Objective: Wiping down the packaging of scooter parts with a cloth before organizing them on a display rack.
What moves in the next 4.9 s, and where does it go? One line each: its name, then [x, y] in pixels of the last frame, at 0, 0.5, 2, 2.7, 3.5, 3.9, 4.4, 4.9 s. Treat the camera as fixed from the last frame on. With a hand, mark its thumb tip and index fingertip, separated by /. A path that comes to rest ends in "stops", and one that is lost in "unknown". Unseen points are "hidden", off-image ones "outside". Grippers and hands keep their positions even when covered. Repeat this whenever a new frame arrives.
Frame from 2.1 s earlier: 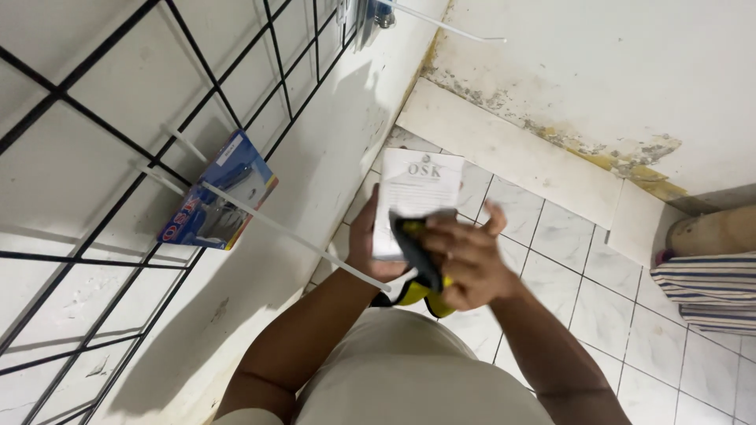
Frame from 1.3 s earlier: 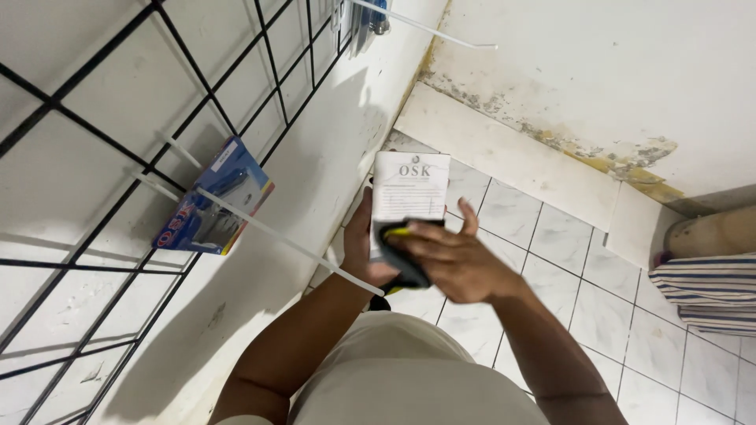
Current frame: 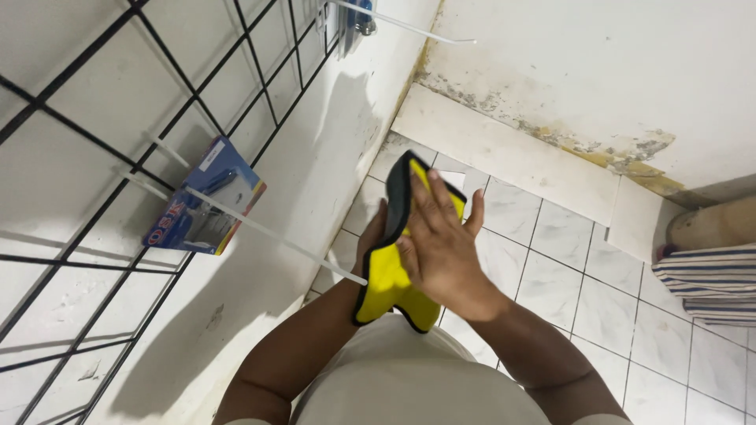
blue OSK brake pad package: [430, 215] [401, 208] [432, 197] [402, 150] [418, 146] [418, 150] stops
yellow and dark gray cloth: [399, 248] [410, 245] [449, 250] [415, 215] [406, 229] [413, 236] [404, 234] [405, 238]
left hand: [370, 208]/[413, 203] [373, 217]/[404, 205] [423, 212]/[416, 162] [352, 134]/[422, 118] [370, 135]/[439, 110] [386, 124]/[444, 113] [380, 132]/[453, 124] [375, 129]/[448, 115]
right hand: [396, 235]/[399, 188] [412, 249]/[423, 198] [440, 252]/[439, 229] [420, 226]/[399, 208] [415, 241]/[391, 242] [427, 241]/[408, 221] [409, 244]/[385, 240] [413, 255]/[389, 248]

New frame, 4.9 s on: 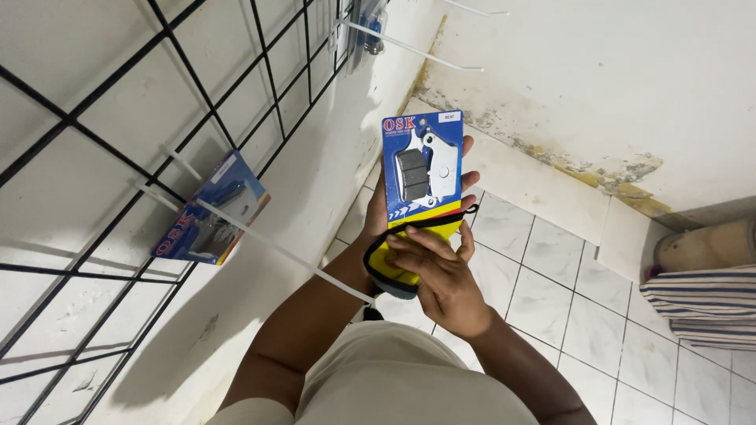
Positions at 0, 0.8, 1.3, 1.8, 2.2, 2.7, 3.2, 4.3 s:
blue OSK brake pad package: [423, 168] [430, 173] [428, 182] [418, 173] [429, 171] [424, 173] [416, 169] [423, 171]
yellow and dark gray cloth: [408, 251] [389, 264] [394, 273] [473, 256] [423, 234] [412, 244] [409, 240] [424, 233]
left hand: [381, 143]/[452, 132] [389, 148]/[463, 138] [390, 155]/[460, 149] [380, 150]/[442, 135] [385, 153]/[453, 145] [366, 132]/[451, 145] [364, 152]/[430, 156] [388, 177]/[429, 183]
right hand: [416, 268]/[392, 261] [391, 284]/[368, 274] [400, 293]/[373, 274] [517, 254]/[514, 241] [402, 257]/[395, 226] [403, 249]/[386, 224] [407, 247]/[391, 222] [416, 252]/[400, 232]

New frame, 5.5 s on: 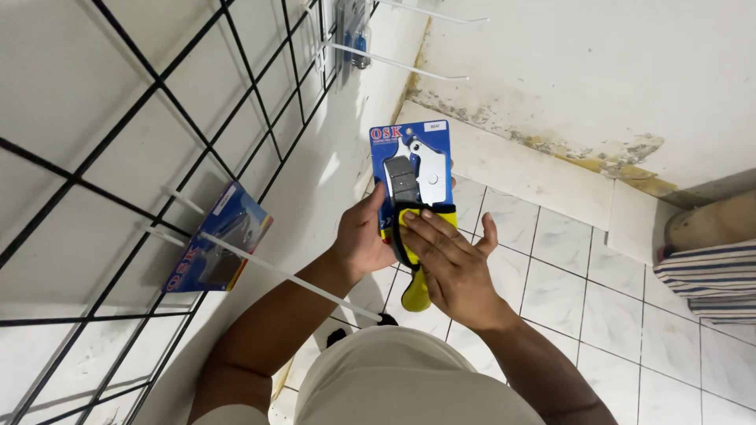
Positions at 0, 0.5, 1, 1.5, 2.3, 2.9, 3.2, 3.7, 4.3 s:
blue OSK brake pad package: [413, 178] [420, 184] [425, 187] [410, 178] [408, 182] [411, 181] [404, 180] [410, 199] [411, 194]
yellow and dark gray cloth: [419, 246] [418, 245] [437, 260] [434, 248] [420, 252] [418, 242] [436, 248] [436, 242] [435, 224]
left hand: [376, 173]/[430, 175] [388, 191]/[430, 185] [380, 184]/[436, 180] [369, 177]/[422, 168] [368, 173]/[422, 166] [374, 171]/[431, 181] [388, 181]/[418, 169] [412, 200]/[428, 199] [406, 203]/[419, 206]
right hand: [419, 253]/[399, 231] [407, 260]/[385, 243] [442, 267]/[422, 263] [435, 256]/[419, 242] [410, 257]/[400, 232] [413, 257]/[399, 235] [444, 243]/[427, 222] [446, 240]/[447, 198] [441, 233]/[442, 191]

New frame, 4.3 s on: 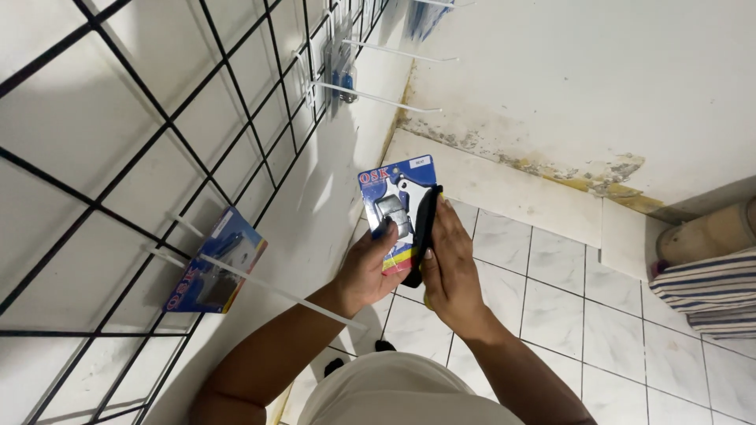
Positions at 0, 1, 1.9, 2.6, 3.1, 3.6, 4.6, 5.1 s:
blue OSK brake pad package: [400, 213] [399, 216] [396, 207] [389, 206] stops
yellow and dark gray cloth: [423, 240] [415, 254] stops
left hand: [396, 221]/[408, 224] [394, 219]/[399, 223] [383, 213]/[404, 213] [375, 214]/[408, 218] [375, 204]/[415, 217] [367, 208]/[407, 209] [371, 213]/[405, 213] [366, 200]/[405, 217]
right hand: [430, 247]/[428, 209] [421, 262]/[422, 222] [411, 274]/[411, 242] [393, 286]/[403, 239] [394, 284]/[395, 246] [399, 275]/[408, 232] [385, 286]/[390, 245] [385, 286]/[381, 255]

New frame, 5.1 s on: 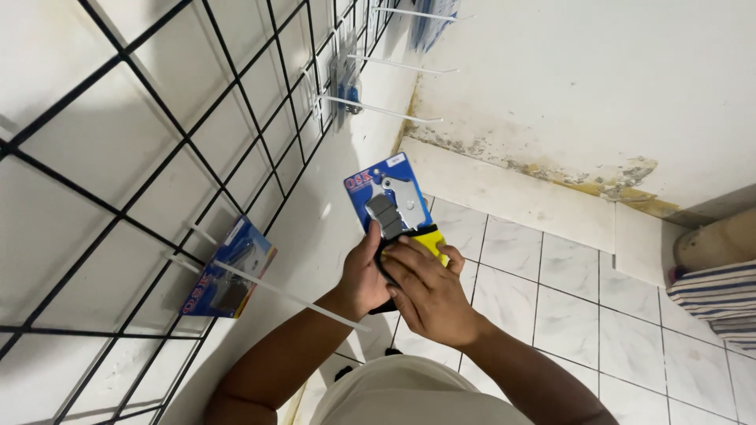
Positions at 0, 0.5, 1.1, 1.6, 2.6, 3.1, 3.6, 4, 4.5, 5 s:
yellow and dark gray cloth: [412, 256] [406, 263] [415, 264] [409, 256] [410, 250] [407, 266] [405, 265] [401, 263] [389, 276] [392, 292]
left hand: [368, 205]/[406, 221] [364, 212]/[401, 226] [367, 222]/[404, 216] [373, 217]/[407, 213] [371, 209]/[406, 208] [365, 209]/[403, 198] [374, 215]/[402, 209] [373, 218]/[393, 208] [351, 226]/[381, 221] [361, 239]/[388, 235]
right hand: [387, 289]/[383, 258] [385, 295]/[378, 263] [404, 294]/[385, 279] [393, 288]/[379, 263] [394, 280]/[376, 257] [407, 277]/[390, 256] [407, 280]/[388, 253] [389, 278]/[384, 241] [388, 282]/[370, 255] [386, 293]/[370, 267]

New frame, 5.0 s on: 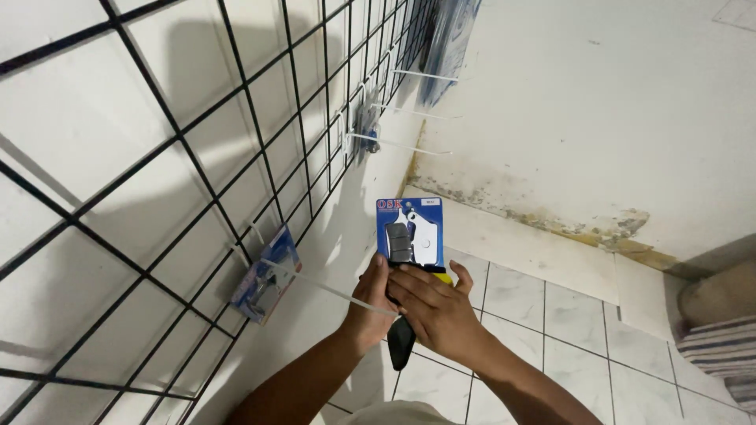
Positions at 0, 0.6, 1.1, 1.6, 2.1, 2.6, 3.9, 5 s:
blue OSK brake pad package: [410, 241] [409, 236] [407, 242] [418, 255] [415, 255] [426, 266] [418, 266] [414, 254]
yellow and dark gray cloth: [409, 307] [419, 314] [423, 308] [430, 299] [427, 299] [434, 304] [428, 317] [424, 297]
left hand: [380, 259]/[403, 256] [396, 255]/[400, 234] [412, 274]/[403, 243] [419, 289]/[413, 262] [415, 290]/[410, 262] [424, 303]/[422, 271] [408, 286]/[396, 244] [408, 277]/[386, 235]
right hand: [403, 308]/[388, 283] [434, 297]/[422, 277] [432, 303]/[427, 273] [440, 290]/[445, 250] [434, 296]/[439, 257] [439, 290]/[451, 248] [447, 285]/[477, 257] [439, 280]/[463, 249]

